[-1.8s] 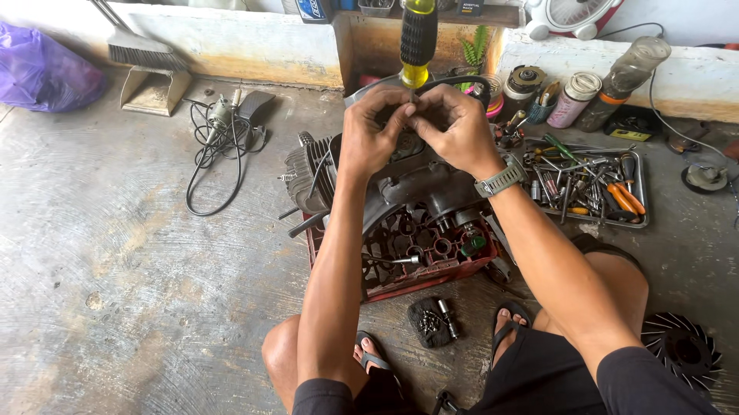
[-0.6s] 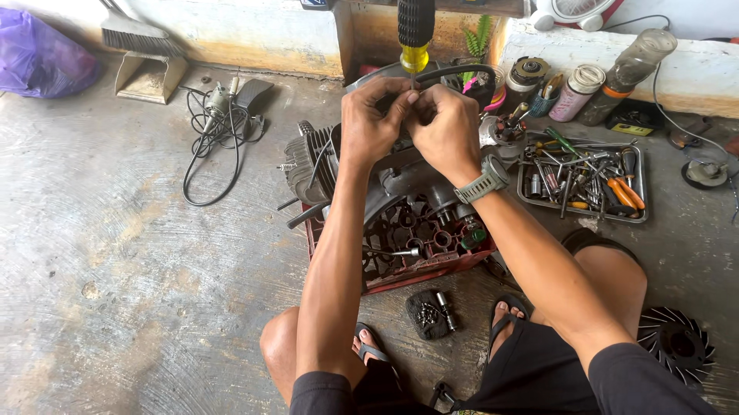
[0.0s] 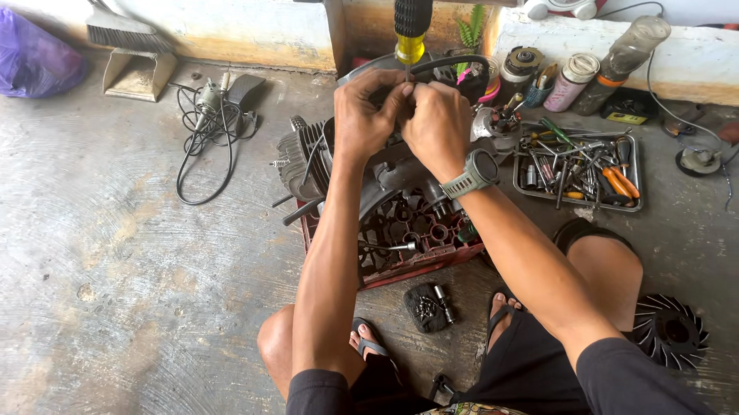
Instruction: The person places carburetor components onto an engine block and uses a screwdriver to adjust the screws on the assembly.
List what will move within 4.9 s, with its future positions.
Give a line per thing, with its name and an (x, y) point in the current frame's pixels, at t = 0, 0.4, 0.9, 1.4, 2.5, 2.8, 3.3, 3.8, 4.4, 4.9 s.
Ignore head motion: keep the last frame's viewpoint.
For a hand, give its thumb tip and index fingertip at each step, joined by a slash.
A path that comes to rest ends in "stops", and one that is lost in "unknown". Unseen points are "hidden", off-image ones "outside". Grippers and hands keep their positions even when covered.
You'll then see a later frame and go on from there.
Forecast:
left hand: (409, 84)/(407, 83) (407, 83)/(407, 82) (408, 82)/(405, 82) (412, 82)/(405, 83) (414, 59)/(409, 39) (409, 62)/(420, 38) (411, 64)/(412, 39) (402, 60)/(411, 35) (405, 57)/(411, 33) (408, 56)/(415, 30)
right hand: (410, 101)/(417, 110) (413, 101)/(419, 107) (408, 101)/(422, 107) (404, 102)/(405, 99) (401, 96)/(408, 94) stops

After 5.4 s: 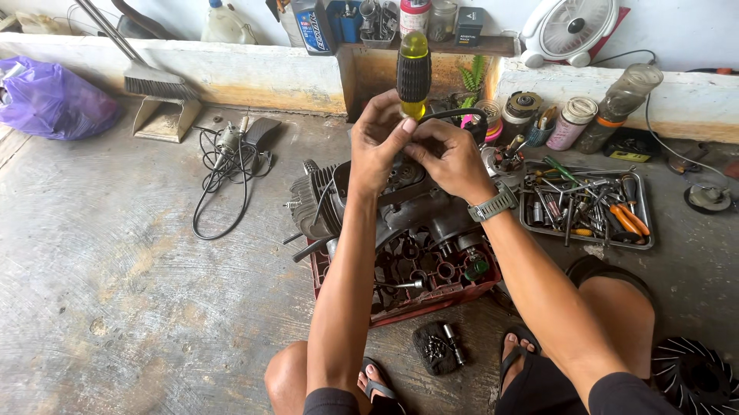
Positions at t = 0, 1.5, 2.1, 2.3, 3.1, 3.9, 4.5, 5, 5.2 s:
yellow and black screwdriver: (413, 85) (400, 90) (405, 85) (402, 87) (407, 68) (402, 85) stops
left hand: (414, 121)/(405, 94) (394, 112)/(416, 89) (404, 109)/(424, 73) (384, 101)/(423, 73) (392, 72)/(414, 83) (409, 135)/(414, 129) (409, 138)/(409, 132) (409, 137)/(409, 130) (405, 133)/(409, 124)
right hand: (404, 144)/(408, 144) (398, 146)/(402, 143) (398, 144)/(403, 146) (395, 147)/(403, 147) (416, 138)/(423, 152) (398, 145)/(406, 143) stops

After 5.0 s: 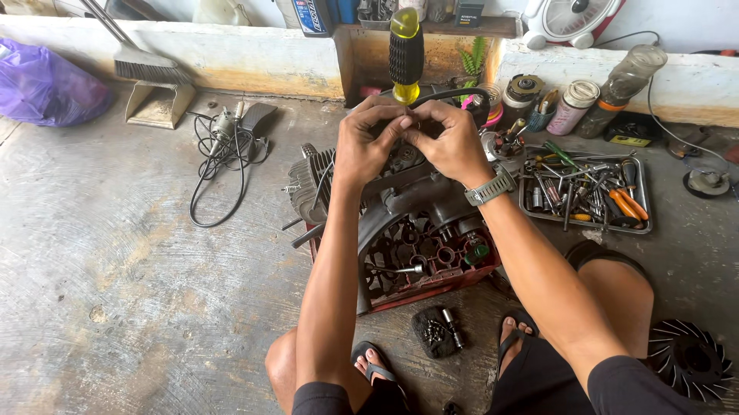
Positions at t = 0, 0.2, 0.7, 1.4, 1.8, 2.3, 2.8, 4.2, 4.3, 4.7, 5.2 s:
left hand: (411, 117)/(410, 110) (406, 113)/(411, 104) (404, 110)/(410, 104) (406, 111)/(408, 103) (407, 114)/(406, 101) (406, 109)/(409, 90) (403, 111)/(406, 105) stops

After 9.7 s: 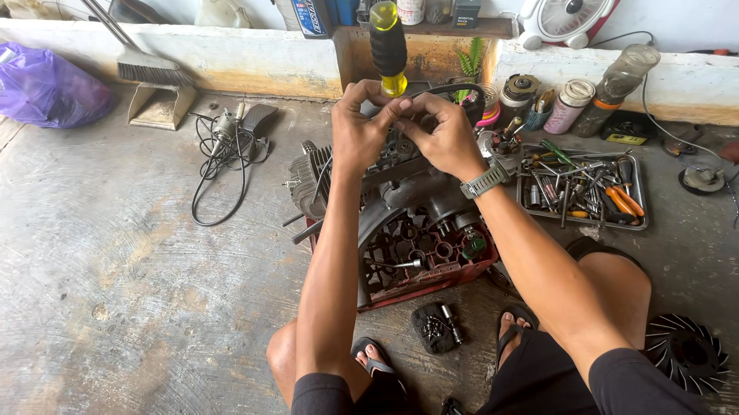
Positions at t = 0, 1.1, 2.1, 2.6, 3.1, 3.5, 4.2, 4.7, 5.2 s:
yellow and black screwdriver: (390, 61) (480, 223) (465, 245) (462, 247) stops
left hand: (407, 98)/(393, 97) (470, 239)/(457, 238) (462, 262)/(450, 253) (447, 266)/(443, 257) (436, 215)/(430, 208) (411, 163)/(390, 140) stops
right hand: (396, 115)/(400, 115) (485, 237)/(481, 176) (464, 253)/(458, 238) (463, 257)/(456, 242) (455, 197)/(446, 192) (414, 132)/(409, 129) (402, 140)/(403, 132) stops

